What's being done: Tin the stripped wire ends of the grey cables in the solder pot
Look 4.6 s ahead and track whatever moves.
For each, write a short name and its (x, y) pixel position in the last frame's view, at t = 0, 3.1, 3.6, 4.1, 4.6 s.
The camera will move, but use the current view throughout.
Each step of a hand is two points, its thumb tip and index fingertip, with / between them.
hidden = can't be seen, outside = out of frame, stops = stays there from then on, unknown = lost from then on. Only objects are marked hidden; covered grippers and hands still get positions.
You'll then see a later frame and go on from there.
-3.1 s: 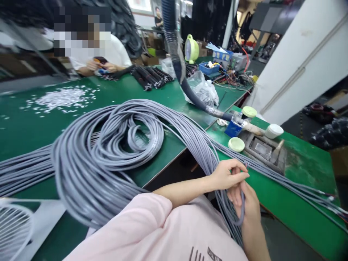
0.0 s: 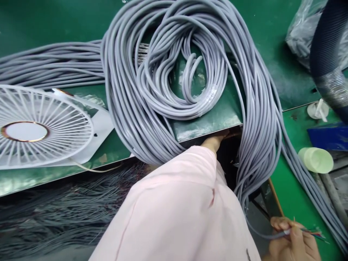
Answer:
grey cable with stripped wire ends: hidden (345, 245) (327, 230) (342, 245) (256, 251)

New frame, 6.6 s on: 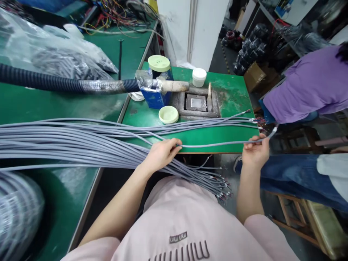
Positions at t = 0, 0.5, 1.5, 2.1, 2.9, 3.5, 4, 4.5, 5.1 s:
grey cable with stripped wire ends: (223, 144) (231, 168) (219, 157) (216, 156) (214, 175) (205, 170) (204, 152) (204, 148) (206, 144)
left hand: (180, 148)/(180, 146) (214, 149)/(213, 148) (210, 135)/(208, 135) (207, 134)/(207, 134) (210, 155)/(211, 157) (199, 143)/(196, 146) (175, 144)/(176, 143) stops
right hand: (264, 137)/(257, 135) (232, 162)/(226, 159) (220, 162)/(215, 159) (217, 163)/(212, 159) (211, 150)/(208, 156) (207, 145)/(203, 144) (179, 111)/(184, 118) (171, 110)/(174, 112) (175, 105)/(178, 106)

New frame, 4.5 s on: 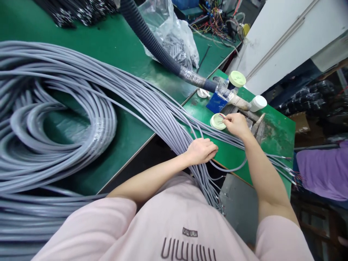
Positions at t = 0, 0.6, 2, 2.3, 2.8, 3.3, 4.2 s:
grey cable with stripped wire ends: (235, 169) (238, 166) (246, 164) (248, 164) (248, 176) (242, 186) (241, 163)
left hand: (217, 152)/(216, 150) (217, 151)/(215, 150) (217, 151)/(216, 150) (217, 151)/(215, 150) (224, 150)/(223, 149) (239, 152)/(237, 146) unknown
right hand: (225, 121)/(224, 123) (230, 118)/(230, 120) (248, 124)/(248, 125) (250, 123)/(250, 123) (249, 137)/(247, 140) (241, 149)/(236, 151) (240, 168)/(238, 163)

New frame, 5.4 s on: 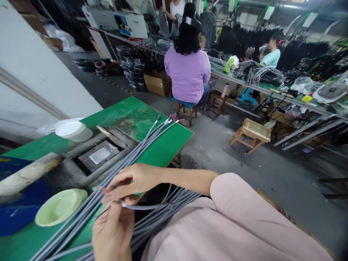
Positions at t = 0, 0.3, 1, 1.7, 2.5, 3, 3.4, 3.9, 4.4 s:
grey cable with stripped wire ends: (139, 207) (147, 210) (139, 222) (142, 222) (144, 227) (133, 222) (115, 216) (130, 210) (124, 202)
left hand: (120, 200)/(122, 197) (125, 206)/(134, 202) (123, 210)/(136, 202) (129, 214)/(136, 206) (130, 218)/(137, 211) (116, 214)/(121, 209) (81, 216)/(100, 206) (69, 228)/(79, 220) unknown
right hand: (108, 200)/(115, 195) (92, 211)/(107, 210) (98, 210)/(104, 212) (106, 203)/(104, 204) (115, 210)/(115, 212) (115, 200)/(115, 201) (117, 200)/(90, 210) (90, 236)/(73, 243) (76, 227)/(62, 230)

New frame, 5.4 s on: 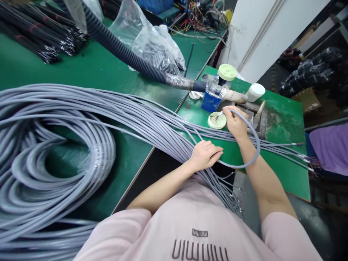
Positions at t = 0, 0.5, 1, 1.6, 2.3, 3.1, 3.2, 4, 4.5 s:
grey cable with stripped wire ends: (258, 145) (263, 143) (272, 145) (269, 142) (234, 172) (228, 179) (227, 179) (239, 187) hidden
left hand: (221, 155)/(223, 151) (222, 154)/(222, 151) (220, 153)/(223, 150) (221, 154)/(223, 150) (233, 152)/(241, 162) (232, 161)/(233, 166) (232, 162)/(228, 169) (233, 159)/(234, 168) (232, 145)/(231, 140)
right hand: (226, 109)/(222, 110) (235, 106)/(230, 107) (263, 107)/(258, 108) (257, 106)/(254, 108) (233, 171)/(228, 167) (226, 179)/(223, 182) (225, 179)/(223, 183) (239, 187)/(235, 191) (252, 207)/(248, 206)

